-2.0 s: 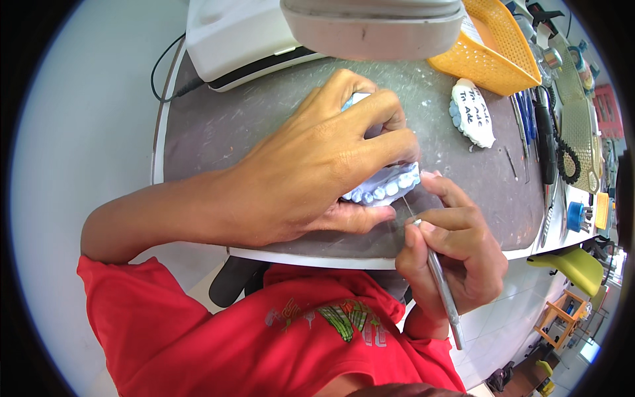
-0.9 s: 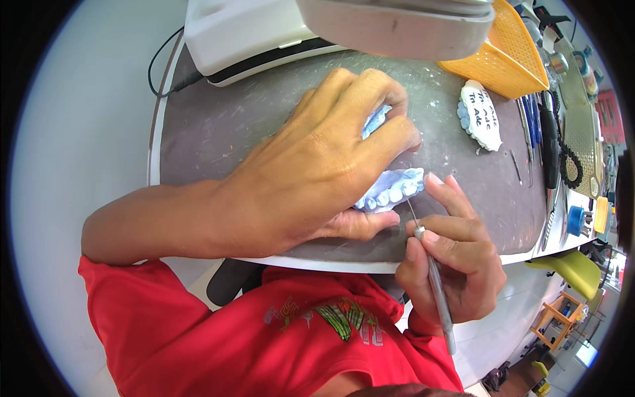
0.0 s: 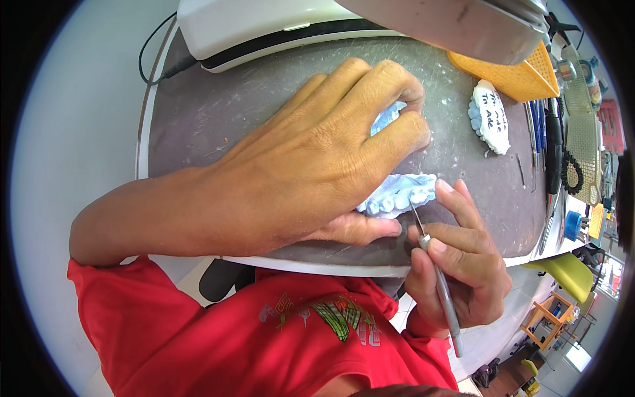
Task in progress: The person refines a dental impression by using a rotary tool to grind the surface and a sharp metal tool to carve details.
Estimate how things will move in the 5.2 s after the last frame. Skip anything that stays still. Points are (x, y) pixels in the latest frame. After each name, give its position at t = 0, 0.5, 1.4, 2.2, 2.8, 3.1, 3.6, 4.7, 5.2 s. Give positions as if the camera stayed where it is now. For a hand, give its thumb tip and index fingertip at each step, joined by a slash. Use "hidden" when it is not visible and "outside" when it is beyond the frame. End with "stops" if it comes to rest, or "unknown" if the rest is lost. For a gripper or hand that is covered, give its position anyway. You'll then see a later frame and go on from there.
blue horseshoe-shaped dental cast: (394, 190) (396, 189) (395, 187) (409, 192) (435, 236) (420, 213) (350, 173) (364, 197) (354, 183)
metal carving knife: (440, 281) (433, 278) (430, 283) (470, 248) (486, 282) (491, 279) (453, 289) (430, 291) (440, 291)
left hand: (382, 224)/(416, 145) (378, 219)/(399, 165) (372, 215)/(394, 167) (366, 224)/(413, 180) (391, 271)/(428, 244) (425, 309)/(364, 74) (371, 237)/(351, 104) (364, 244)/(362, 134) (374, 238)/(332, 102)
right hand: (414, 246)/(433, 238) (407, 235)/(425, 235) (409, 238)/(430, 248) (416, 221)/(457, 172) (428, 272)/(478, 218) (437, 260)/(488, 217) (426, 243)/(456, 243) (401, 252)/(423, 259) (406, 259)/(436, 264)

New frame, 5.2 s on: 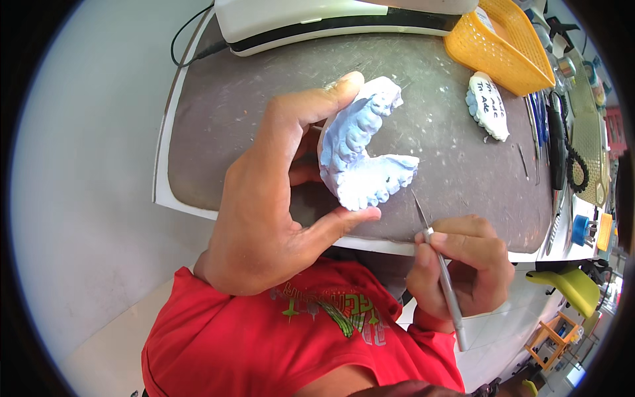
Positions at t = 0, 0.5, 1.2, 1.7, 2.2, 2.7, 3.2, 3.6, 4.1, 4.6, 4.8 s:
blue horseshoe-shaped dental cast: (357, 154) (347, 150) (347, 152) (349, 154) (350, 158) (356, 164) (351, 157) (351, 143) (427, 148) (432, 157) (426, 141)
metal carving knife: (443, 271) (431, 267) (432, 270) (429, 267) (439, 273) (432, 270) (429, 266) (481, 259) (510, 236) (511, 241) (504, 234)
left hand: (377, 215)/(339, 80) (365, 212)/(321, 86) (361, 215)/(322, 86) (358, 216)/(320, 87) (354, 215)/(320, 88) (351, 215)/(317, 91) (359, 217)/(326, 86) (387, 231)/(333, 70) (438, 150)/(418, 96) (428, 128)/(420, 106) (422, 122)/(411, 82)
right hand: (408, 239)/(437, 239) (402, 227)/(421, 230) (400, 236)/(423, 236) (392, 238)/(417, 231) (403, 241)/(427, 242) (397, 239)/(420, 237) (396, 233)/(418, 235) (436, 231)/(462, 212) (488, 187)/(492, 158) (488, 195)/(494, 164) (477, 182)/(488, 157)

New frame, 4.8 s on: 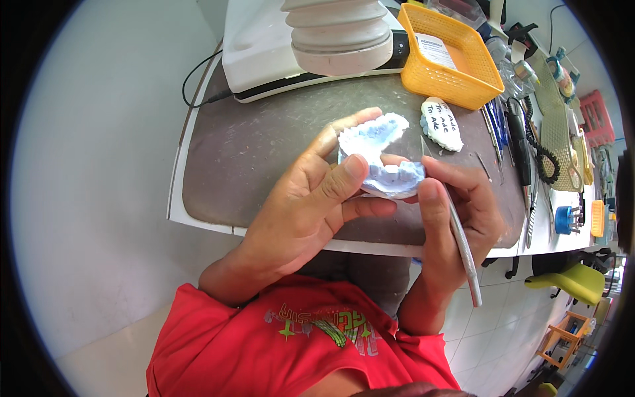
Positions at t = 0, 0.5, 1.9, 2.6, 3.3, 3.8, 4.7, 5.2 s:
blue horseshoe-shaped dental cast: (377, 157) (307, 130) (296, 135) (296, 135) (338, 151) stops
metal carving knife: (455, 220) (501, 134) (389, 305) (455, 295) (435, 259) (411, 265) (408, 262) (406, 261)
left hand: (359, 142)/(368, 114) (312, 155)/(303, 97) (342, 284)/(351, 271) (320, 158)/(273, 88) (388, 207)/(347, 103) (364, 187)/(342, 111) (366, 187)/(338, 113) (360, 190)/(334, 115)
right hand: (422, 182)/(431, 162) (460, 164)/(464, 165) (353, 291)/(364, 285) (432, 268)/(441, 250) (392, 213)/(428, 210) (373, 205)/(396, 212) (370, 204)/(392, 207) (366, 205)/(385, 209)

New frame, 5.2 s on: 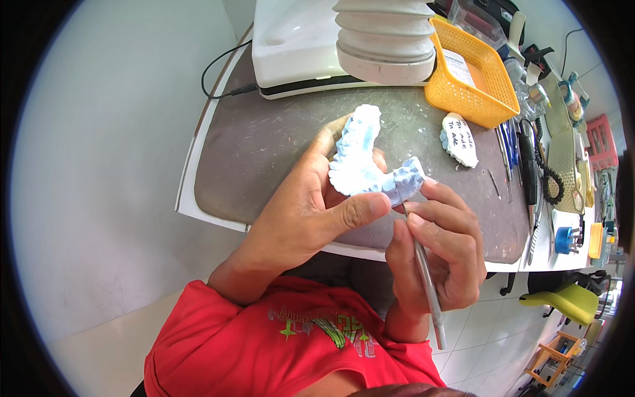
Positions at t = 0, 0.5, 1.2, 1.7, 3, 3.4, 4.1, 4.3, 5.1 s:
left hand: (391, 200)/(360, 122) (381, 186)/(359, 126) unknown
right hand: (388, 214)/(410, 220) (387, 210)/(405, 216) (382, 215)/(406, 214) (391, 210)/(407, 213) (387, 221)/(411, 220) (380, 224)/(401, 217) (379, 225)/(395, 217) (383, 218)/(401, 216) (388, 222)/(411, 222)

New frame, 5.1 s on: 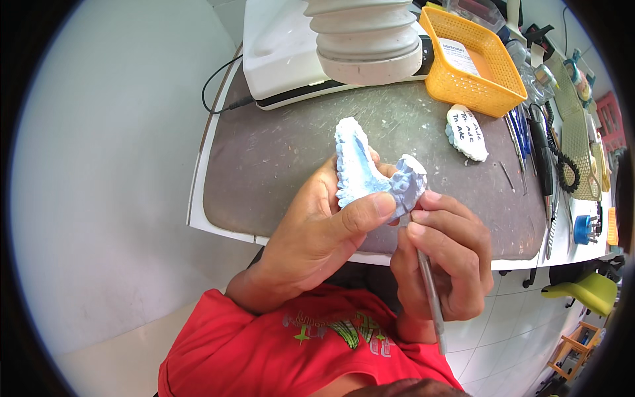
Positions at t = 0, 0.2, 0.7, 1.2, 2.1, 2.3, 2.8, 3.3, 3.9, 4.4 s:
blue horseshoe-shaped dental cast: (372, 174) (369, 174) (369, 174) (372, 176) (377, 171) (387, 178) (393, 175) (414, 182) (418, 189) (419, 187)
metal carving knife: (428, 278) (424, 278) (425, 279) (425, 274) (497, 251) (492, 245) (506, 249) (490, 246) stops
left hand: (381, 195)/(380, 152) (378, 196)/(376, 154) (382, 195)/(378, 159) (380, 192)/(377, 159) (411, 221)/(361, 108) (414, 227)/(361, 112) (398, 208)/(372, 119) (373, 146)/(416, 163) (370, 144)/(420, 171) (371, 146)/(419, 172)
right hand: (393, 226)/(414, 227) (389, 221)/(410, 221) (390, 221)/(414, 224) (392, 221)/(416, 224) (471, 209)/(488, 197) (466, 206)/(484, 191) (469, 204)/(489, 180) (424, 213)/(458, 182) (424, 217)/(462, 184) (429, 217)/(464, 184)

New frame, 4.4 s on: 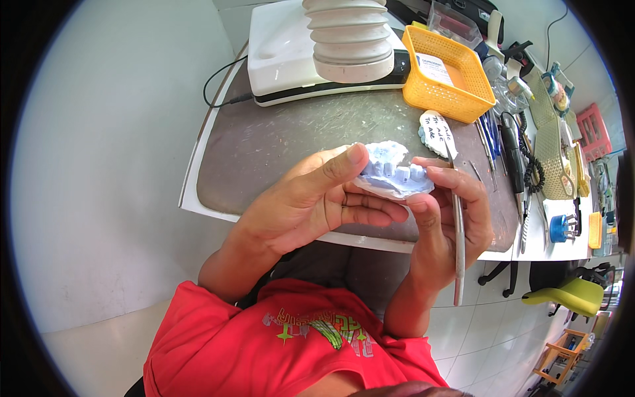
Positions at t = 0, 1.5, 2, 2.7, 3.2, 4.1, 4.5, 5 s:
blue horseshoe-shaped dental cast: (391, 172) (375, 164) (370, 157) (378, 173) (352, 155) (333, 161) stops
metal carving knife: (459, 224) (454, 228) (453, 230) (452, 228) (451, 233) (411, 250) (405, 238) (395, 240)
left hand: (350, 134)/(393, 164) (384, 207)/(324, 111) (372, 194)/(331, 109) (358, 177)/(379, 170) (364, 194)/(356, 137) (345, 198)/(323, 122) (340, 197)/(335, 139) (334, 194)/(338, 143)
right hand: (400, 196)/(430, 169) (403, 197)/(427, 169) (403, 198)/(426, 169) (397, 201)/(423, 169) (412, 197)/(420, 169) (383, 230)/(409, 220) (379, 229)/(399, 216) (374, 228)/(386, 215)

